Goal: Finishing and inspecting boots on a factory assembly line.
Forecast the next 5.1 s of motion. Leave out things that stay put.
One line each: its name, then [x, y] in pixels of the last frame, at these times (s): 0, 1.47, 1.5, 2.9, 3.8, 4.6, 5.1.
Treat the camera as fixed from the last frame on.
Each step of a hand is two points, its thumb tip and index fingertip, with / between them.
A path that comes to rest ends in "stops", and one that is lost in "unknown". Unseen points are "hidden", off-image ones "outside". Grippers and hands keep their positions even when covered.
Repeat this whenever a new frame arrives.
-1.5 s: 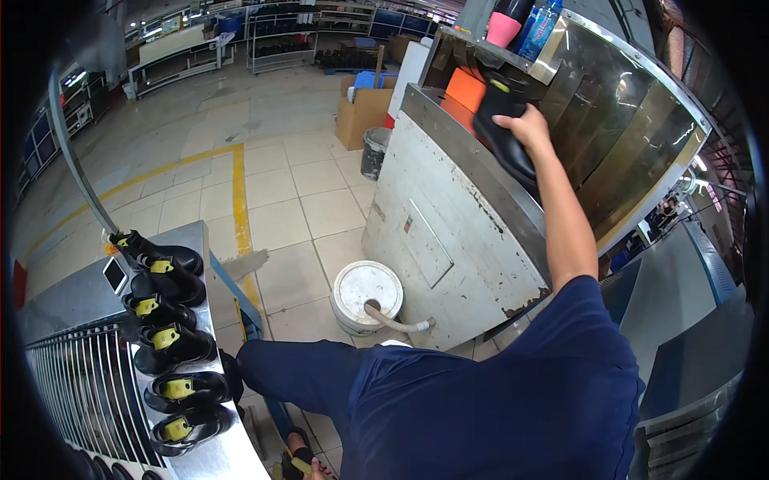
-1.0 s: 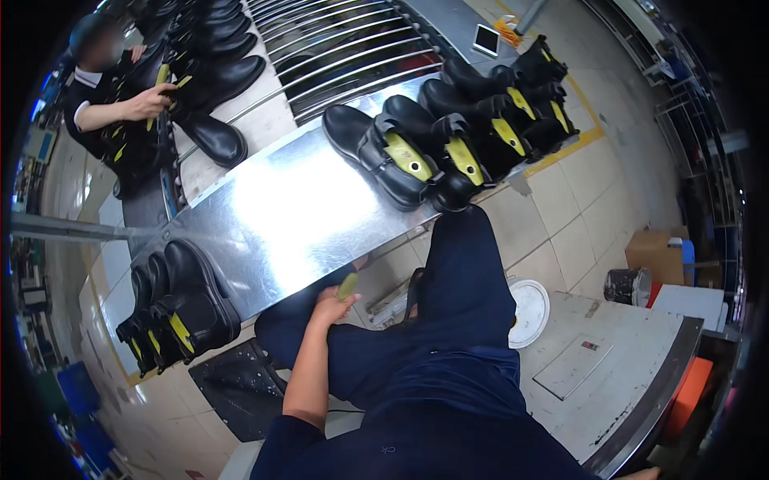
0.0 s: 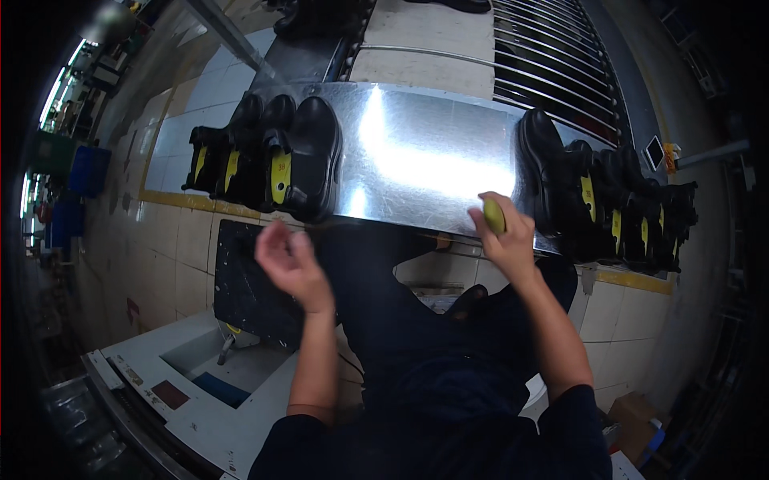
yellow-green stick tool: [494, 216] [467, 195] [464, 195] [539, 218] [481, 193] [456, 125] [454, 131]
black ankle boot with yellow last: hidden [333, 35] [332, 38] [429, 180] [391, 198] [408, 207] [401, 209]
black ankle boot with yellow last: hidden [349, 8] [350, 12] [516, 162] stops
left hand: [304, 237]/[279, 226] outside outside [452, 208]/[377, 168] [408, 249]/[379, 216] [439, 270]/[414, 234] [422, 272]/[415, 244]
right hand: [475, 217]/[482, 196] [471, 193]/[479, 177] [471, 192]/[478, 178] [520, 212]/[550, 198] [476, 168]/[474, 161] [438, 103]/[447, 100] [435, 110]/[442, 104]

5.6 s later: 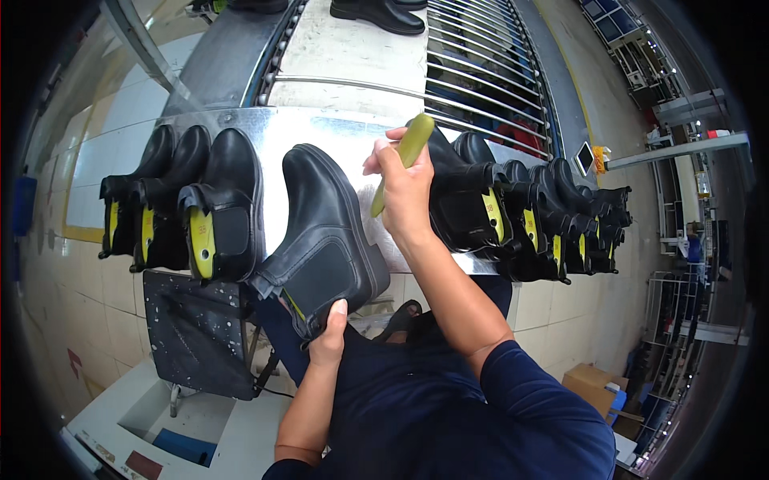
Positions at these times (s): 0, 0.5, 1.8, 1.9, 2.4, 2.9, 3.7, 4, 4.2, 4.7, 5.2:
yellow-green stick tool: [402, 162] [433, 208] [426, 216] [416, 210] [376, 198] [349, 192] [367, 212] [417, 223] [426, 239] [444, 272] [449, 302]
black ankle boot with yellow last: [322, 240] [348, 247] [281, 293] [284, 297] [286, 304] [289, 306] [323, 306] [340, 240] [349, 234] [332, 221] [359, 208]
left hand: [336, 303]/[309, 277] [360, 331]/[337, 303] [242, 348]/[207, 316] [250, 350]/[207, 314] [256, 357]/[210, 321] [252, 351]/[221, 325] [286, 340]/[293, 319] [275, 229]/[283, 180] [286, 249]/[274, 200] [341, 249]/[307, 222] [400, 248]/[322, 217]
right hand: [367, 145]/[372, 139] [410, 199]/[402, 168] [411, 204]/[405, 179] [402, 195]/[395, 169] [359, 181]/[360, 165] [326, 184]/[324, 171] [352, 241]/[343, 224] [395, 239]/[396, 219] [404, 250]/[405, 228] [422, 273]/[417, 260] [445, 287]/[432, 287]

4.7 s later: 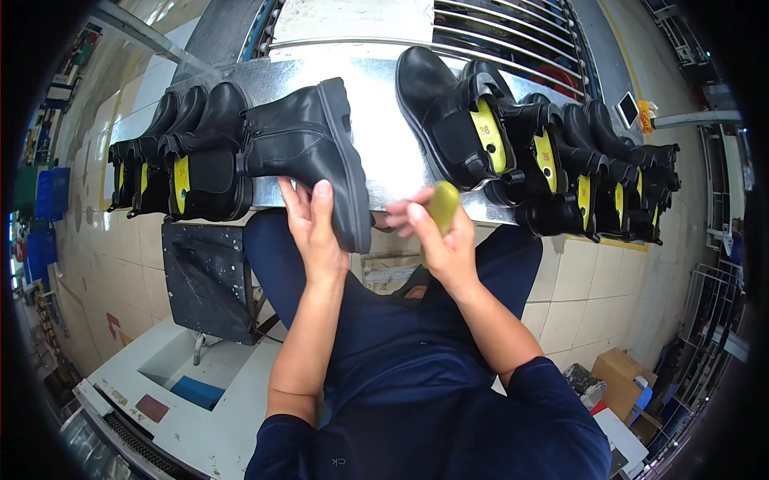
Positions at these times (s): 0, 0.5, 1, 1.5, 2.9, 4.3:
yellow-green stick tool: [441, 214] [444, 249] [421, 253] [367, 261] [384, 241] hidden
black ankle boot with yellow last: [315, 156] [339, 139] [396, 138] [389, 121] hidden hidden
black ankle boot with yellow last: [454, 120] [454, 120] [454, 120] [454, 120] [454, 120] [344, 269]
left hand: [320, 183]/[295, 160] [383, 181]/[304, 152] [391, 213]/[345, 168] [381, 261]/[373, 258] [401, 254]/[388, 253] [273, 279]/[311, 208]
right hand: [412, 212]/[410, 198] [438, 230]/[428, 231] [416, 249]/[418, 237] [361, 140]/[412, 104] [608, 387]/[619, 377] [406, 300]/[388, 302]

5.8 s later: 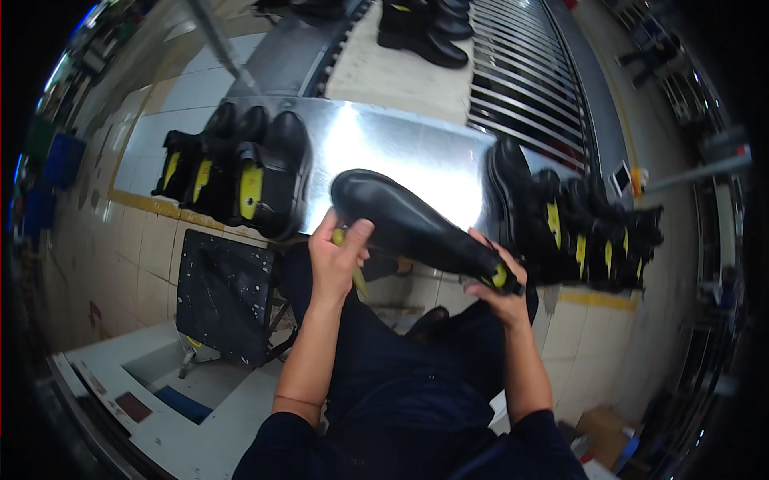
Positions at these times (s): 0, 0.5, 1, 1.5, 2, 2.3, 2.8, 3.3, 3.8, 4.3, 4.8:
yellow-green stick tool: [348, 254] [341, 249] [333, 253] [322, 269] [349, 330] [351, 334] [364, 343] [391, 339] [411, 272] [386, 260] [402, 284]
black ankle boot with yellow last: [421, 228] [434, 232] [423, 243] [400, 259] [351, 216] [348, 221] [372, 241] [406, 229] [533, 339] outside hidden
left hand: [368, 220]/[365, 213] [388, 242]/[369, 213] [374, 246]/[358, 215] [351, 249]/[319, 197] [321, 275]/[319, 278] [323, 284]/[315, 279] [370, 320]/[346, 290] [410, 344]/[405, 308] [404, 279]/[410, 269] [392, 272]/[394, 266] [408, 292]/[403, 281]
right hand: [464, 291]/[479, 235] [474, 297]/[486, 237] [476, 289]/[480, 247] [454, 299]/[469, 257] [440, 189]/[429, 162] [463, 245]/[465, 218] [374, 288]/[449, 239] [413, 260]/[461, 221] [551, 379]/[589, 353] unknown

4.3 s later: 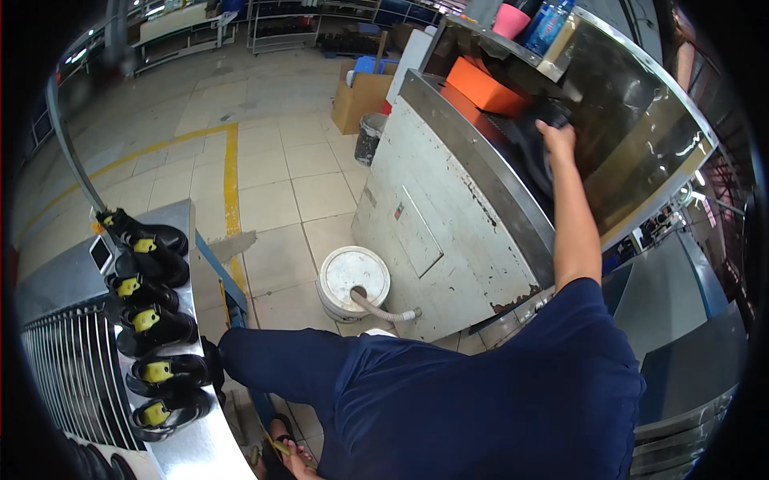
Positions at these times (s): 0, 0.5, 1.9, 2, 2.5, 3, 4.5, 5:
yellow-green stick tool: [284, 449] [291, 433] [199, 455] [208, 449] [206, 473] [214, 475] [189, 472] [188, 468]
left hand: [288, 441]/[283, 438] [293, 429]/[288, 430] [412, 372]/[355, 345] [390, 395]/[332, 372] outside outside outside outside
right hand: [530, 119]/[545, 117] [405, 103]/[415, 97] [207, 465]/[192, 461] [203, 462]/[191, 457] [215, 470]/[200, 473] [219, 472]/[204, 475] [190, 465]/[185, 465] [185, 462]/[179, 464]

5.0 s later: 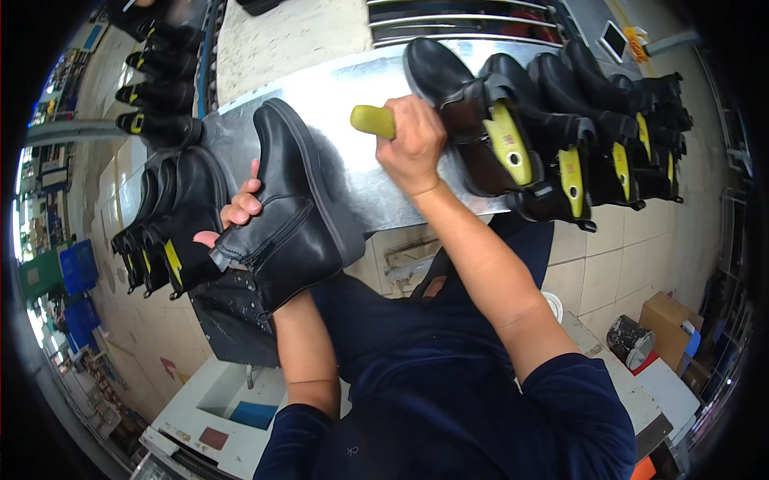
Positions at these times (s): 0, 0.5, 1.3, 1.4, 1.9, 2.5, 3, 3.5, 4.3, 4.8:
yellow-green stick tool: [379, 121] [388, 116] [383, 126] [379, 86] [329, 55] [344, 74] [388, 155] [415, 160] [375, 106] [404, 128]
black ankle boot with yellow last: [294, 210] [306, 207] [304, 208] [307, 209] [302, 218] [305, 220] [289, 206] [281, 192] [288, 206] [277, 228]
left hand: [197, 238]/[250, 219] [208, 251]/[248, 230] [192, 208]/[296, 196] [202, 207]/[305, 192] [216, 206]/[309, 193] [217, 208]/[311, 189] [203, 195]/[299, 154] [211, 192]/[287, 137] [217, 210]/[264, 159] [302, 249]/[265, 186]
right hand: [388, 118]/[388, 110] [391, 115]/[390, 108] [357, 119]/[360, 100] [340, 91]/[344, 81] [304, 29]/[305, 53] [310, 56]/[316, 79] [360, 126]/[356, 152] [401, 123]/[394, 120] [342, 85]/[354, 92] [385, 95]/[384, 106]

